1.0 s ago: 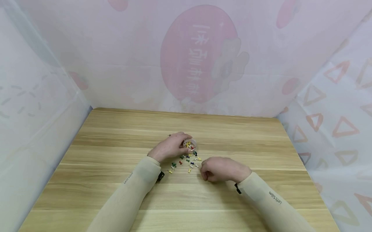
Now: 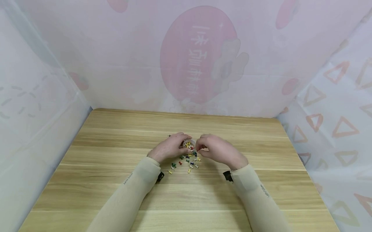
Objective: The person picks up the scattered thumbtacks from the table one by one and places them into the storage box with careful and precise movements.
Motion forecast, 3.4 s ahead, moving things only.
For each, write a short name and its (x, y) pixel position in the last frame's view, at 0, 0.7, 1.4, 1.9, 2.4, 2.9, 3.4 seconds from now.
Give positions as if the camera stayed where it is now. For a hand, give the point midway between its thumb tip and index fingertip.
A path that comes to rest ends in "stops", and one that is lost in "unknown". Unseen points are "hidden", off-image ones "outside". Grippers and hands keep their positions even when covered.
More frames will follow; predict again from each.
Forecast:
red thumbtack: (197, 151) (192, 144) hidden hidden hidden hidden hidden
yellow thumbtack: (199, 159) (199, 159) (199, 159) (199, 158) (198, 155) (192, 145) hidden
right hand: (193, 152) (188, 145) (194, 154) (193, 159) (193, 154) (189, 147) (188, 143)

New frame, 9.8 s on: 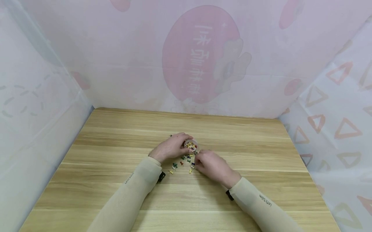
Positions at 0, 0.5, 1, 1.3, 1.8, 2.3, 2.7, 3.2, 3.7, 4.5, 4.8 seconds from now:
yellow thumbtack: (196, 166) (196, 166) (196, 155) (195, 147) (192, 141) hidden hidden hidden hidden hidden hidden
blue thumbtack: hidden hidden hidden (197, 154) (197, 154) (197, 154) (197, 154) (197, 155) (198, 154) (195, 145) (192, 143)
right hand: (191, 165) (192, 166) (192, 156) (191, 148) (188, 141) (190, 141) (192, 149) (192, 155) (193, 158) (191, 146) (189, 144)

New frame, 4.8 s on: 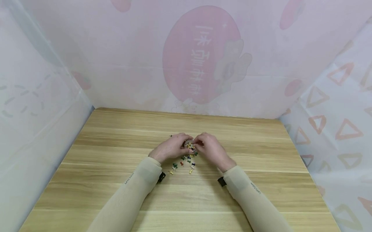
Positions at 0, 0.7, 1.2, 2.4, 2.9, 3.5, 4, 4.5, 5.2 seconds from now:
green thumbtack: (195, 154) (195, 154) (195, 155) (195, 156) (195, 158) (194, 145) hidden hidden hidden
left hand: (188, 145) (187, 144) (187, 144) (187, 144) (187, 144) (188, 145) (189, 145) (185, 141) (169, 134)
right hand: (189, 145) (193, 151) (190, 156) (189, 159) (190, 160) (190, 146) (189, 142) (191, 140) (189, 145)

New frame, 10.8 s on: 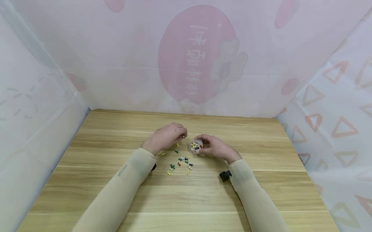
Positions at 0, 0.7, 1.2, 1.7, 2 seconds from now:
left hand: (180, 137) (187, 145) (186, 143) (181, 137) (181, 137)

